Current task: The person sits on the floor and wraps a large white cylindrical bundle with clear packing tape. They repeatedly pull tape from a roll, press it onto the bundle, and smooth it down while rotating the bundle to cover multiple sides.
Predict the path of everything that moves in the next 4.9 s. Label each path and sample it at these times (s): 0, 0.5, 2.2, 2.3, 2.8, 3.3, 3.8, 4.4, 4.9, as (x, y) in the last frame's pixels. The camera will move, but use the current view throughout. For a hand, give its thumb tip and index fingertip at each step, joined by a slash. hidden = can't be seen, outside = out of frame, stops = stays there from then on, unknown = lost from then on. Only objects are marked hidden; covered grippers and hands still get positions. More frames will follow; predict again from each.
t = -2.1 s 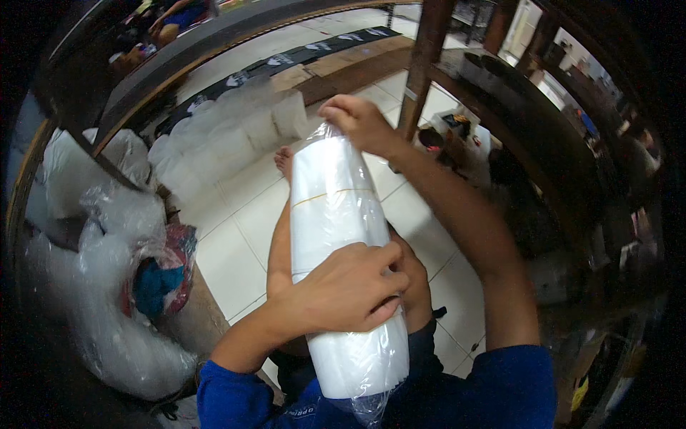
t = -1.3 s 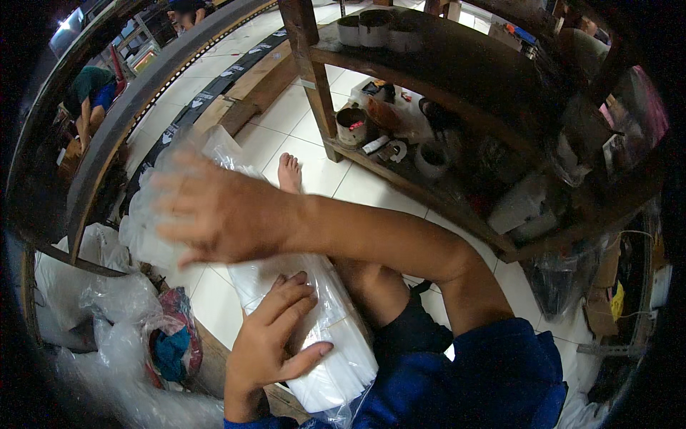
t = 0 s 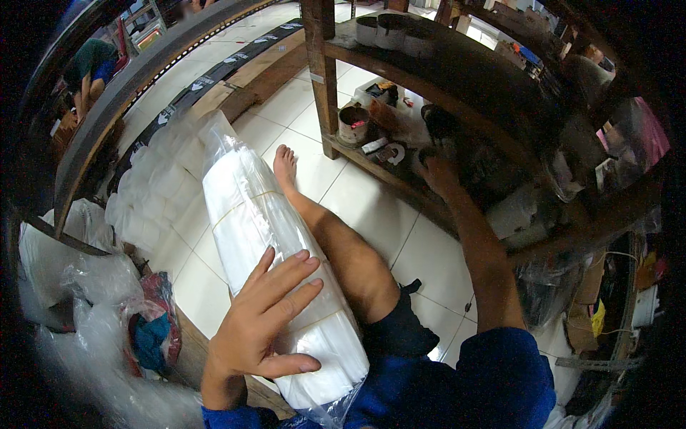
white cylindrical bundle in clear plastic: (279, 273) (278, 281) (247, 312) (247, 312) (263, 288) (282, 278) (259, 281) (256, 279) (282, 278)
clear packing tape roll with green core: (426, 161) (414, 150) (130, 258) (121, 261) (175, 191) (216, 180) (192, 188) (223, 169) (209, 178)
left hand: (327, 368)/(320, 284) (276, 286)/(267, 232) (191, 231)/(197, 229) (201, 225)/(207, 222) (223, 209)/(231, 206) (225, 197)/(223, 190) (217, 94)/(256, 111) (232, 140)/(258, 125) (253, 131)/(251, 107)
right hand: (425, 171)/(430, 158) (428, 162)/(429, 150) (191, 166)/(156, 156) (179, 162)/(145, 162) (241, 126)/(202, 121) (280, 137)/(243, 119) (269, 155)/(208, 137) (291, 156)/(240, 129) (274, 173)/(232, 149)

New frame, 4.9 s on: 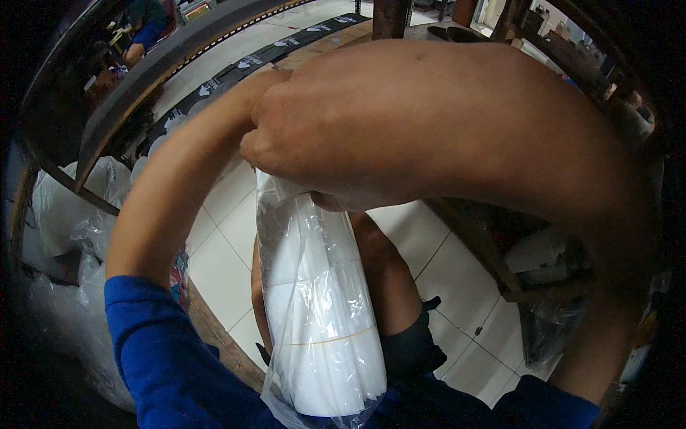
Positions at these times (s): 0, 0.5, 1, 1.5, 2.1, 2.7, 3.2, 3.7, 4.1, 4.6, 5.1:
white cylindrical bundle in clear plastic: (316, 281) (316, 282) (309, 281) (305, 283) (301, 281) (314, 269) (307, 278) stops
clear packing tape roll with green core: (295, 184) (330, 177) (401, 174) (365, 201) (348, 210) (345, 211) (349, 211) (344, 216) (353, 213) (349, 218) (354, 210)
knife with white handle: (417, 157) (417, 157) (417, 157) (417, 157) (417, 157) (417, 157) (417, 157) (417, 157) (417, 157) (408, 159) (422, 176)
left hand: (302, 124)/(302, 99) (280, 165)/(283, 139) (272, 187)/(275, 166) (261, 204)/(271, 190) (252, 197)/(265, 184) (260, 192)/(284, 160) (283, 154)/(273, 144) (321, 237)/(307, 220) (340, 254)/(321, 228) (331, 212)/(325, 192) (344, 215)/(342, 201)
right hand: (346, 182)/(301, 148) (369, 183)/(329, 144) (398, 193)/(352, 156) (374, 218)/(342, 182) (364, 224)/(338, 205) (359, 217)/(328, 210) (358, 223)/(333, 215) (355, 232)/(334, 208) (362, 228)/(362, 184) (411, 154)/(412, 143) (412, 155)/(414, 152)

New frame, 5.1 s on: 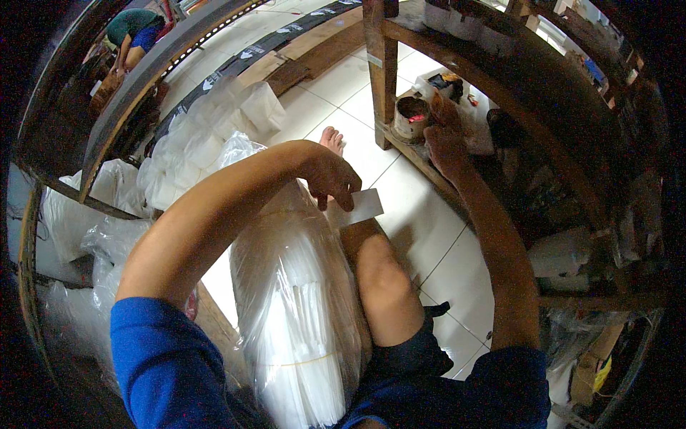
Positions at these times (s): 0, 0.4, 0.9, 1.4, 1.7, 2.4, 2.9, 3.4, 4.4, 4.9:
clear packing tape roll with green core: (357, 207) (371, 201) (376, 193) (377, 190) (382, 168) (392, 115) (377, 75) (373, 33) (146, 312) (192, 316)
knife with white handle: (433, 168) (449, 196) (410, 219) (382, 225) (380, 227) (359, 191) (321, 183) hidden hidden (402, 342)
left hand: (344, 213)/(345, 196) (349, 214)/(355, 203) (352, 211)/(359, 197) (341, 212)/(347, 196) (339, 210)/(345, 195) (378, 140)/(377, 135) (375, 100)/(378, 91) (350, 66)/(357, 44) (160, 353)/(126, 313) (203, 355)/(191, 350)
right hand: (426, 142)/(428, 138) (444, 189)/(459, 173) (385, 211)/(399, 204) (350, 212)/(362, 208) (350, 216)/(356, 211) (340, 188)/(351, 180) (312, 178)/(325, 160) (421, 166)/(427, 150) (211, 358)/(127, 205) (321, 407)/(286, 374)

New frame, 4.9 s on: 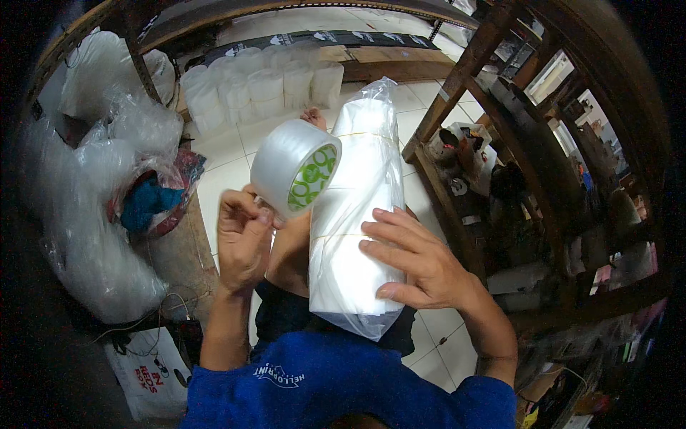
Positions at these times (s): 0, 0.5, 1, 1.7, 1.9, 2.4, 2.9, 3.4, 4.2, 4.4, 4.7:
white cylindrical bundle in clear plastic: (358, 204) (361, 202) (364, 218) (350, 202) (354, 202) (359, 199) (357, 200) (362, 203) (361, 203) (360, 204) (355, 214)
clear packing tape roll with green core: (297, 167) (309, 141) (359, 144) (436, 240) (452, 242) (460, 215) (463, 238) (469, 239) (463, 220) (477, 212) (494, 217)
left hand: (268, 215)/(260, 204) (306, 243)/(333, 227) (346, 249)/(366, 244) (375, 297)/(377, 286) (387, 296)/(387, 287) (391, 284)/(391, 277) (400, 290)/(391, 281) (407, 290)/(406, 282) (418, 291)/(427, 274) (433, 272)/(444, 263) (430, 250)/(452, 250)
right hand: (378, 294)/(367, 246) (364, 309)/(345, 260) (380, 288)/(364, 247) (357, 305)/(338, 247) (361, 312)/(342, 250) (385, 292)/(376, 257) (378, 329)/(357, 302) (378, 342)/(368, 320) (380, 350)/(372, 342) (375, 352)/(370, 343) (486, 307)/(553, 262)

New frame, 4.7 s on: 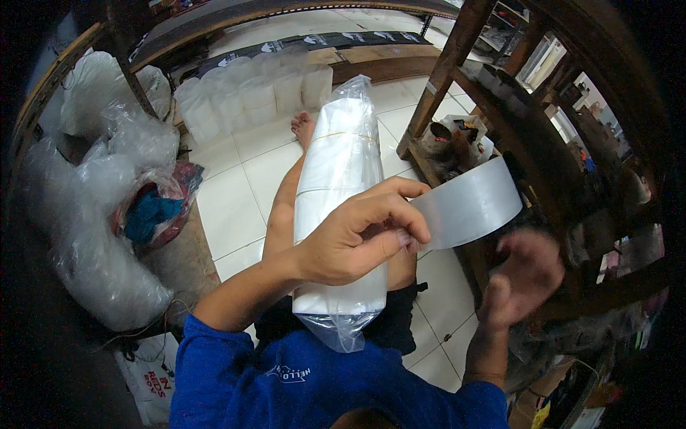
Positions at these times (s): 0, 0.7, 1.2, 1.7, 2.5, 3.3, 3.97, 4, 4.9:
white cylindrical bundle in clear plastic: (340, 198) (340, 198) (340, 198) (340, 198) (340, 198) (340, 198) (339, 217) (337, 218) (346, 214)
clear packing tape roll with green core: (467, 204) (441, 223) (417, 144) (428, 134) (285, 177) (313, 210) (347, 209) (346, 209) (349, 199)
left hand: (402, 242)/(422, 241) (334, 220)/(351, 188) (299, 173)/(358, 150) (320, 172)/(345, 164) (225, 205)/(227, 208) (294, 223)/(296, 229) (302, 217)/(305, 226) (302, 218)/(306, 225) (309, 209)/(315, 195)
right hand: (468, 300)/(541, 248) (441, 207)/(455, 86) (446, 108)/(427, 8) (447, 102)/(434, 16) (333, 198)/(234, 127) (314, 202)/(308, 156) (378, 220)/(346, 175) (379, 219)/(347, 174) (379, 214)/(346, 162)

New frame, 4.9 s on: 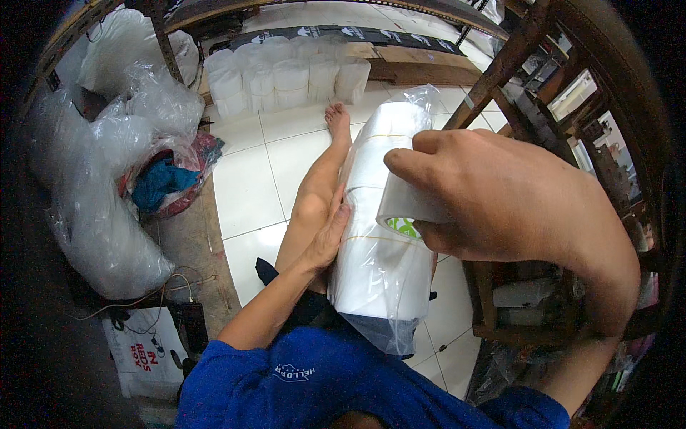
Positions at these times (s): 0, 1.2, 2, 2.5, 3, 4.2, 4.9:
white cylindrical bundle in clear plastic: (384, 217) (508, 229) (468, 228) (507, 241) (516, 251) (483, 239) (446, 220)
clear packing tape roll with green core: (416, 208) (494, 246) (488, 258) (485, 250) (483, 251) (486, 260) (448, 273)
left hand: (343, 204)/(347, 190) (385, 223)/(371, 177) (409, 350)/(429, 317) (402, 325)/(400, 295) (393, 325)/(400, 301) (382, 346)/(406, 318) (368, 357)/(392, 328)
right hand: (442, 227)/(420, 170) (500, 257)/(485, 203) (485, 262)/(470, 221) (485, 255)/(470, 209) (485, 258)/(468, 211) (491, 272)/(480, 235) (449, 291)/(435, 266)

